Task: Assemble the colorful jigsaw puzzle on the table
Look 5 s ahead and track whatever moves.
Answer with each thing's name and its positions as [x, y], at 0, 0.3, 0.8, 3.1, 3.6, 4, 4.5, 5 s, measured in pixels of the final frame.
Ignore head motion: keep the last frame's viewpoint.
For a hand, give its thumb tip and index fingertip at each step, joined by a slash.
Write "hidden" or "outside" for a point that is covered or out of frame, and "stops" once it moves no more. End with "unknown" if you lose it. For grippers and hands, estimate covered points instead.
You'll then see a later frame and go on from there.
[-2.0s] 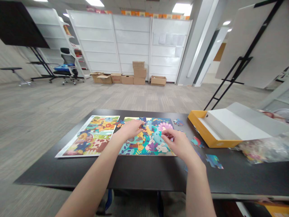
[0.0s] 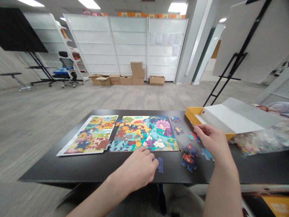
left hand: [154, 171]/[152, 169] [152, 165]/[151, 163] [128, 131]/[133, 127] [115, 124]/[118, 121] [115, 124]/[117, 122] [118, 127]/[121, 125] [124, 133]/[128, 132] [119, 129]/[122, 127]
right hand: [195, 128]/[194, 129] [194, 129]/[193, 131] [179, 129]/[179, 131] unknown

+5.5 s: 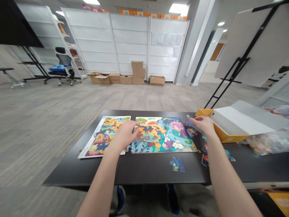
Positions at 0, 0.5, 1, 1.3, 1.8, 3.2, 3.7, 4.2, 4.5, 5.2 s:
blue, teal and red puzzle piece: [190, 119] [163, 125] [157, 165] [161, 168] stops
dark blue puzzle piece: hidden hidden [189, 125] [189, 124] [191, 121] [138, 120] stops
left hand: [138, 128]/[139, 127] [157, 132]/[156, 124] [156, 164]/[159, 161] [159, 166]/[162, 164] [157, 164]/[159, 160] [142, 142]/[144, 138] [129, 133]/[132, 130] [100, 135]/[105, 127] [104, 135]/[105, 126] [135, 130]/[136, 127]
right hand: [190, 119]/[194, 121] [161, 138]/[161, 134] [192, 120]/[191, 121] [186, 123]/[190, 124] [188, 122]/[191, 121] [140, 122]/[139, 120] [141, 120]/[139, 117] [164, 120]/[163, 117] [171, 125]/[171, 123] [176, 131]/[175, 131]

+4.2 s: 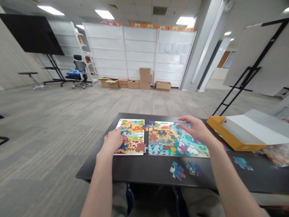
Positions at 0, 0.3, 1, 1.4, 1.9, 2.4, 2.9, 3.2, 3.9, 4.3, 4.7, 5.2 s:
brown puzzle piece: [140, 147] [140, 147] [140, 147] [140, 147] [140, 147] [140, 145] [139, 144] [148, 139] [174, 136] [180, 133] [178, 133] [177, 133]
navy and orange puzzle piece: [162, 134] [162, 134] [162, 134] [162, 134] [162, 134] [162, 134] [162, 134] [162, 134] [162, 134] [162, 132] [152, 126] [152, 128]
left hand: [120, 135]/[122, 129] [123, 136]/[123, 127] [155, 132]/[153, 129] [154, 131]/[154, 127] [124, 131]/[126, 130] [143, 151]/[145, 143] [141, 149]/[143, 143] [151, 140]/[150, 135] [161, 132]/[163, 130] [162, 135]/[162, 130] [152, 129]/[152, 123] [150, 132]/[153, 126]
right hand: [180, 125]/[178, 121] [187, 130]/[186, 128] [191, 136]/[189, 135] [190, 136]/[187, 136] [188, 136]/[186, 136] [188, 136]/[186, 137] [189, 137]/[187, 138] [187, 136]/[185, 136] [178, 137]/[175, 133] [183, 134]/[181, 130] [182, 134]/[180, 130] [181, 134]/[178, 131]

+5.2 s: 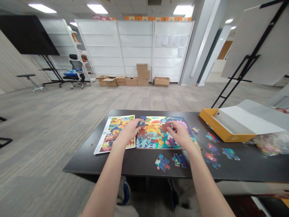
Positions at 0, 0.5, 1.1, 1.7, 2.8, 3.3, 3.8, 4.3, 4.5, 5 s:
brown puzzle piece: [166, 127] [166, 128] [166, 128] [166, 128] [156, 125] [158, 130] [157, 132] [157, 125] stops
left hand: [139, 127]/[142, 121] [138, 130]/[142, 128] [139, 131]/[142, 125] [137, 131]/[142, 129] [147, 133]/[148, 124] [148, 134]/[148, 131] stops
right hand: [168, 128]/[166, 125] [168, 128]/[166, 124] [168, 128]/[166, 125] [168, 128]/[166, 125] [158, 125]/[156, 124] [161, 129]/[159, 129] [159, 130]/[158, 130] [161, 125]/[159, 122] [162, 126]/[159, 123] [161, 128]/[157, 123]

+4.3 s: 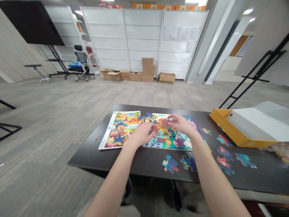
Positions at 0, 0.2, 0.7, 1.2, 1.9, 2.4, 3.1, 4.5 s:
brown puzzle piece: [164, 123] [164, 123] [164, 123] [163, 127] [161, 127] [162, 126] [156, 130] [156, 127]
left hand: [154, 132]/[155, 127] [153, 132]/[155, 129] [154, 133]/[156, 129] [155, 132]/[156, 128] [154, 132]/[155, 129] [154, 132]/[155, 129] [151, 129]/[155, 130] [154, 136]/[156, 134]
right hand: [169, 124]/[167, 120] [170, 125]/[166, 121] [169, 126]/[164, 120] [165, 129]/[165, 124] [165, 129]/[164, 125] [165, 128]/[167, 125] [158, 134]/[160, 131] [155, 123]/[155, 120]

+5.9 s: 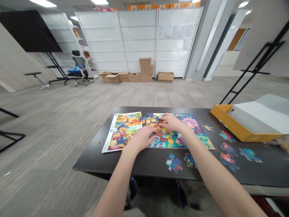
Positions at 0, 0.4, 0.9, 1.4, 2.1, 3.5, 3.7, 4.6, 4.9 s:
left hand: [156, 136]/[157, 135] [156, 136]/[158, 134] [157, 137]/[158, 134] [159, 137]/[158, 130] [160, 136]/[159, 130] [162, 151]/[162, 136] [160, 149]/[162, 138] [161, 149]/[161, 137] [130, 125]/[128, 119]

